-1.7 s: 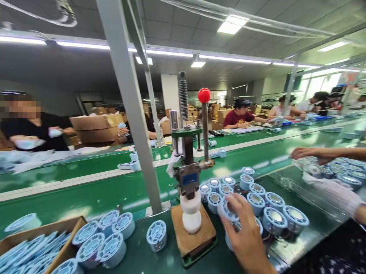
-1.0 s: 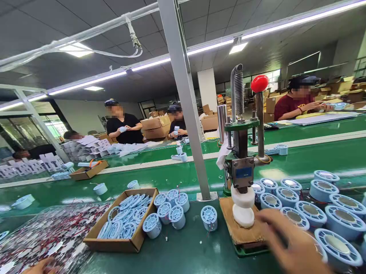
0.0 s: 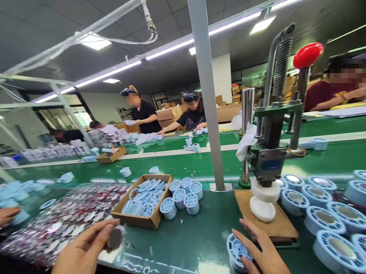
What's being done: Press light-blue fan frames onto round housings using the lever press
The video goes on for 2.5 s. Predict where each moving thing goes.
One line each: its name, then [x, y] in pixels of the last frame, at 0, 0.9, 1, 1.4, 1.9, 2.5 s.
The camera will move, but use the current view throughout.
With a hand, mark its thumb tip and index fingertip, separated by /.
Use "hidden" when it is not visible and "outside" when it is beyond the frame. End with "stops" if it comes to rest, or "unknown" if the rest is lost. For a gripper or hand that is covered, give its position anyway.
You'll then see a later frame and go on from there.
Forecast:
round light-blue housing: [238, 252] [237, 241] [237, 243] [241, 249] stops
metal disc with wires: [115, 237] [237, 246] [237, 248] [242, 246] stops
left hand: [119, 223]/[119, 221] [232, 241]/[229, 224] [230, 241]/[227, 226] [248, 271]/[233, 222] [243, 262]/[235, 222] [242, 267]/[229, 218]
right hand: [244, 248]/[233, 234] [248, 249]/[226, 242] [250, 250]/[229, 244] [251, 249]/[230, 243] [246, 252]/[230, 244] [248, 251]/[241, 247]

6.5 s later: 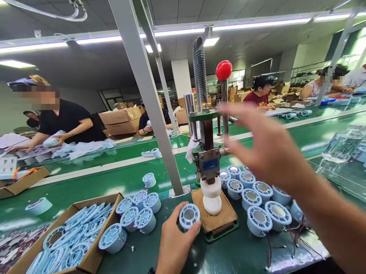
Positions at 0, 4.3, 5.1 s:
round light-blue housing: [113, 238] hidden [196, 268]
left hand: [197, 226]/[190, 209] outside unknown

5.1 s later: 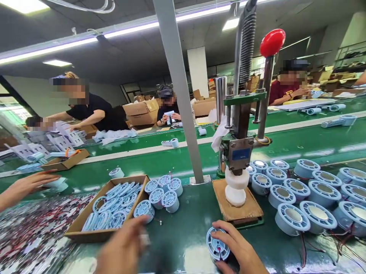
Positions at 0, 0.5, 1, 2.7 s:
round light-blue housing: [218, 244] [219, 250] [219, 250] [217, 253]
metal disc with wires: hidden [193, 228] [191, 228] [217, 251]
right hand: [227, 258]/[211, 237] [210, 226]/[197, 222] [195, 232]/[186, 226] [224, 264]/[218, 256]

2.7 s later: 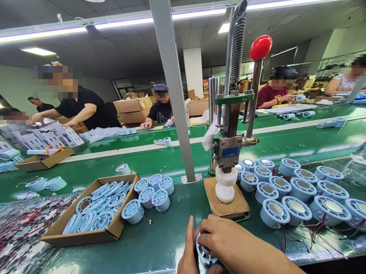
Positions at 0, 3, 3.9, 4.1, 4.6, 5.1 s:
press lever with red knob: [255, 84] [255, 84] [255, 84] [255, 84] [261, 81] [269, 77]
round light-blue housing: [206, 250] [217, 238] [207, 221] [219, 182] [228, 189] [228, 189]
round light-blue housing with metal disc: [123, 170] [123, 170] [123, 170] [123, 170] [123, 170] [158, 165]
metal disc with wires: [206, 248] [215, 237] [205, 220] [215, 179] hidden hidden
light-blue fan frame ring: hidden hidden [208, 218] [220, 178] [228, 184] [228, 184]
right hand: [212, 260]/[206, 252] [225, 255]/[220, 221] [238, 220]/[224, 195] outside unknown

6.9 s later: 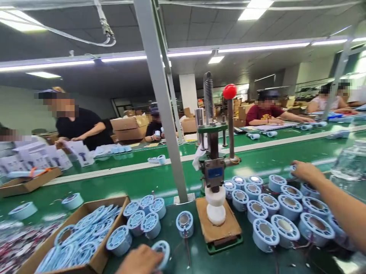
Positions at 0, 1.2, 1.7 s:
round light-blue housing with metal disc: [185, 224] outside hidden

